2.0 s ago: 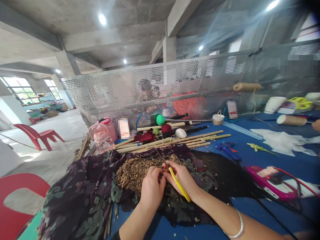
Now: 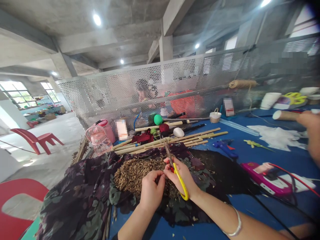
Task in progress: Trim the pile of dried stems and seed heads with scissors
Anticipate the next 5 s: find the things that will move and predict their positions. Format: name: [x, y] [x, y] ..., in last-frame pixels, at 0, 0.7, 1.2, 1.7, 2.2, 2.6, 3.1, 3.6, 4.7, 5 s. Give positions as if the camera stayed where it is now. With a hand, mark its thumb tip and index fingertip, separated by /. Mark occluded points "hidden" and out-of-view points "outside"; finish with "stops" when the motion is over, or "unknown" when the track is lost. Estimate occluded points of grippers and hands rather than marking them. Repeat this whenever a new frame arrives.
yellow-handled scissors: [175, 168] [169, 178] [169, 179] [170, 179] [170, 179] [170, 179] [171, 176] [174, 172] [173, 174] [170, 179]
dried stem with seed heads: [163, 173] [153, 170] [154, 170] [155, 170] [155, 170] [156, 171] [159, 172] [164, 174] [158, 168] [156, 169]
left hand: [163, 175]/[166, 175] [158, 168]/[158, 168] [158, 169]/[160, 171] [158, 169]/[160, 173] [158, 169]/[159, 174] [159, 169]/[158, 173] [160, 172]/[161, 176] [163, 177]/[168, 178] [157, 166]/[158, 170] [157, 167]/[157, 171]
right hand: [164, 169]/[165, 163] [161, 191]/[161, 167] [160, 191]/[160, 172] [161, 189]/[162, 176] [161, 185]/[163, 176] [161, 187]/[163, 175] [163, 179]/[163, 171] [165, 173]/[163, 167] [166, 172]/[163, 166] [161, 187]/[161, 168]

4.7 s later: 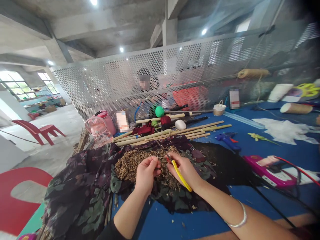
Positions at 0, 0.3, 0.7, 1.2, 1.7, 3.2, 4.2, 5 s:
yellow-handled scissors: [174, 165] [171, 170] [171, 173] [171, 171] [171, 171] [191, 147] [179, 157] [173, 167]
left hand: [158, 157]/[159, 161] [158, 159]/[158, 162] [159, 160]/[160, 162] [160, 160]/[160, 162] [159, 160]/[160, 163] [171, 153]/[174, 149] [156, 155]/[155, 151] [156, 156]/[153, 153]
right hand: [167, 164]/[164, 157] [161, 177]/[162, 159] [161, 180]/[162, 160] [160, 180]/[162, 163] [161, 177]/[163, 166] [182, 146]/[184, 140] [171, 159]/[173, 147] [165, 176]/[166, 155]

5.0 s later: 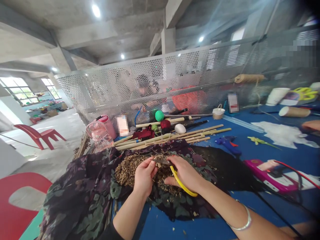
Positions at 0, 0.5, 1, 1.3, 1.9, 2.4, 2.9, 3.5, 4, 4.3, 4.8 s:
dried stem with seed heads: [155, 159] [159, 163] [159, 162] [157, 162] stops
left hand: [156, 160]/[153, 158] [158, 163]/[157, 163] [160, 163]/[159, 162] [157, 162]/[158, 165] [158, 163]/[161, 168] [158, 163]/[161, 165] [157, 163]/[159, 164] [158, 166]/[160, 165] [158, 164]/[161, 168] [158, 164]/[161, 167] [158, 165]/[161, 170]
right hand: [165, 181]/[166, 160] [163, 182]/[163, 164] [163, 177]/[166, 170] [163, 178]/[165, 169] [162, 180]/[163, 166] [162, 177]/[165, 170] [163, 177]/[165, 168] [162, 184]/[163, 165] [162, 180]/[164, 166] [161, 181]/[164, 165] [162, 179]/[164, 168]

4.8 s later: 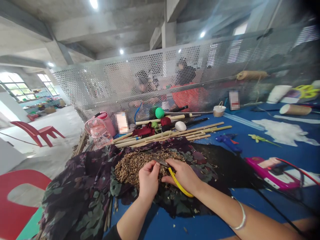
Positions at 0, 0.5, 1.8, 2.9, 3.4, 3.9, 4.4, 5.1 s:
yellow-handled scissors: [171, 172] [171, 172] [174, 172] [189, 155] [187, 155] [174, 171] [174, 173] [180, 161]
dried stem with seed heads: hidden hidden hidden hidden [159, 156] [158, 163] [158, 164] hidden
left hand: [159, 163]/[162, 168] [158, 163]/[160, 162] [158, 164]/[159, 162] [174, 153]/[177, 153] [160, 154]/[162, 155] [161, 161]/[160, 164] [160, 163]/[160, 166] [146, 161]/[149, 161]
right hand: [162, 177]/[165, 166] [163, 181]/[165, 163] [165, 184]/[166, 164] [180, 158]/[180, 149] [179, 157]/[179, 148] [167, 179]/[166, 161] [167, 176]/[169, 167] [172, 164]/[173, 154]

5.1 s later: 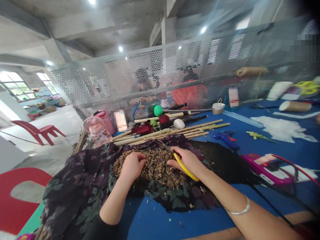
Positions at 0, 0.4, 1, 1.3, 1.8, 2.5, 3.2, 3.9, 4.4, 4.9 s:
yellow-handled scissors: [177, 157] [175, 160] [173, 163] [171, 167] stops
dried stem with seed heads: hidden hidden [152, 154] [154, 158] [154, 161] [154, 161] [152, 159] [152, 161] [153, 162] [152, 159]
left hand: [144, 159]/[146, 158] [150, 160]/[151, 153] [153, 154]/[153, 155] [157, 157]/[155, 157] [156, 158]/[154, 159] [157, 159]/[155, 162] [155, 157]/[153, 159] [154, 157]/[152, 157] [156, 159]/[154, 158] [156, 158]/[155, 162]
right hand: [169, 160]/[170, 151] [168, 163]/[168, 153] [165, 169]/[165, 154] [162, 178]/[163, 157] [161, 175]/[162, 159] [160, 175]/[163, 164] [161, 172]/[163, 163] [160, 177]/[161, 158] [160, 175]/[162, 161] [161, 170]/[166, 165]

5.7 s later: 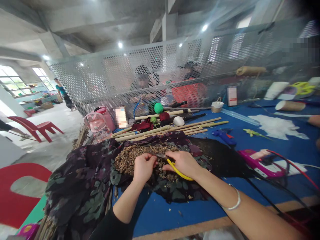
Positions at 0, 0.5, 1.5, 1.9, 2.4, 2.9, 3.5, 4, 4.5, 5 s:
yellow-handled scissors: [170, 163] [171, 163] [183, 151] [185, 147] [184, 146] [184, 147] [178, 152] [172, 158] [171, 162] [170, 162]
dried stem with seed heads: hidden hidden hidden hidden hidden hidden [152, 149] [154, 151] [155, 155] [154, 155]
right hand: [163, 166]/[167, 160] [164, 172]/[164, 156] [172, 155]/[173, 143] [175, 148]/[177, 141] [176, 147]/[177, 140] [174, 148]/[176, 141] [171, 153]/[171, 146] [165, 168]/[166, 150] [163, 168]/[165, 156] [163, 165]/[168, 159]

